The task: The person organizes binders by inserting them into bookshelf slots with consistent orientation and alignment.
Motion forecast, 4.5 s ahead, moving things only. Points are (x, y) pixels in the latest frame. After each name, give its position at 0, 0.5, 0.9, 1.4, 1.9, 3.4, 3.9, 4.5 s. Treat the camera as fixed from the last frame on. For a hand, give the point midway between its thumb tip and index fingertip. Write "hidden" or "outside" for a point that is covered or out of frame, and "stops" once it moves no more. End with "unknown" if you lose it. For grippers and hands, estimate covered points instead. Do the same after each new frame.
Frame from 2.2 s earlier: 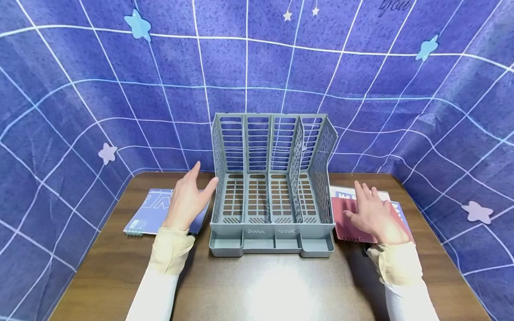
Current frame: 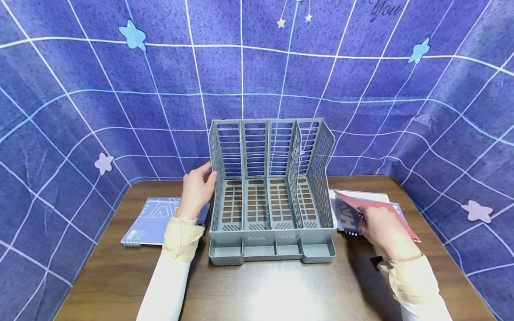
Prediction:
dark red spiral notebook: (374, 209) (372, 185) (370, 181) (363, 171) (354, 164) (307, 185) stops
right hand: (355, 221) (375, 194) (379, 185) (376, 183) (368, 179) (306, 185) (300, 188) (301, 187)

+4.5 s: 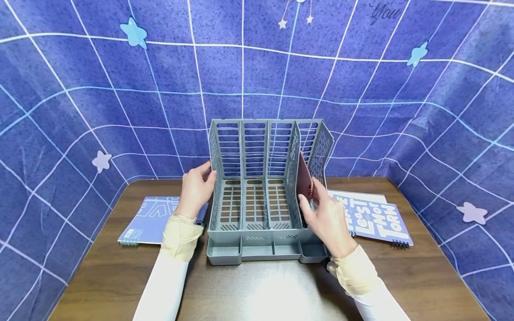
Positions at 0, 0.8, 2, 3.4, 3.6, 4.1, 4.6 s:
right hand: (300, 187) (355, 176) (347, 191) (335, 230) (335, 230) (338, 232) (342, 232)

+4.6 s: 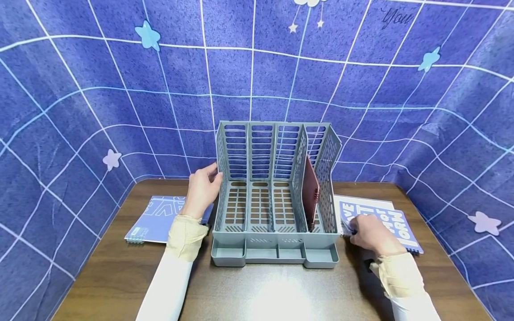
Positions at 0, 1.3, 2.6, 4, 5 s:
blue spiral notebook with bold white lettering: (382, 222) (382, 188) (375, 186) (368, 172) (341, 176)
right hand: (348, 237) (385, 194) (391, 187) (389, 183) (351, 185)

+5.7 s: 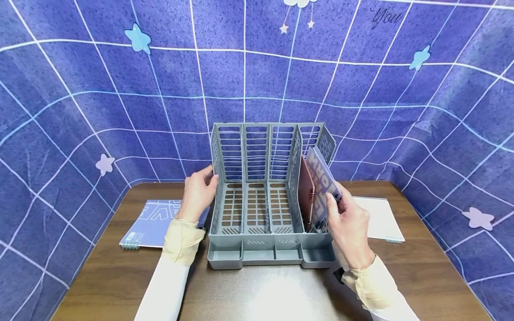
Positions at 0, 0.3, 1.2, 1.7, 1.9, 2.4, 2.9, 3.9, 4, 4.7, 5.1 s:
blue spiral notebook with bold white lettering: (321, 186) (319, 187) (312, 181) (311, 182) (311, 182) (314, 188) stops
right hand: (325, 188) (320, 190) (307, 194) (305, 197) (306, 196) (314, 193) (344, 181) (335, 204) (334, 209) (329, 229) (331, 229)

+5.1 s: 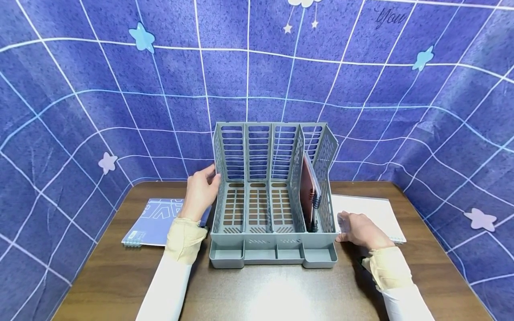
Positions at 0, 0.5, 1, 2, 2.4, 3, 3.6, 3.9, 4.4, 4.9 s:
translucent white notebook: (369, 215) (368, 216) (368, 217) (370, 206) (357, 197) (362, 185) (357, 196) (356, 191) (361, 185) (367, 178)
right hand: (332, 229) (335, 233) (334, 232) (343, 216) (353, 204) (366, 192) (370, 185) (374, 183) (386, 180) (400, 182)

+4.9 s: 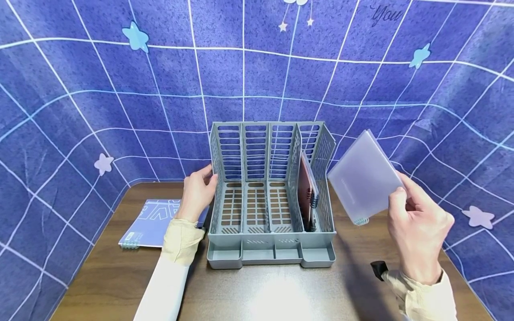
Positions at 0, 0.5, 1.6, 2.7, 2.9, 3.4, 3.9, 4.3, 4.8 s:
translucent white notebook: (364, 177) (369, 174) (340, 176) (327, 185) (326, 186) (323, 193) (320, 194) (319, 193) (316, 192)
right hand: (397, 180) (406, 180) (367, 182) (340, 186) (337, 187) (333, 187) (327, 188) (321, 188) (312, 190)

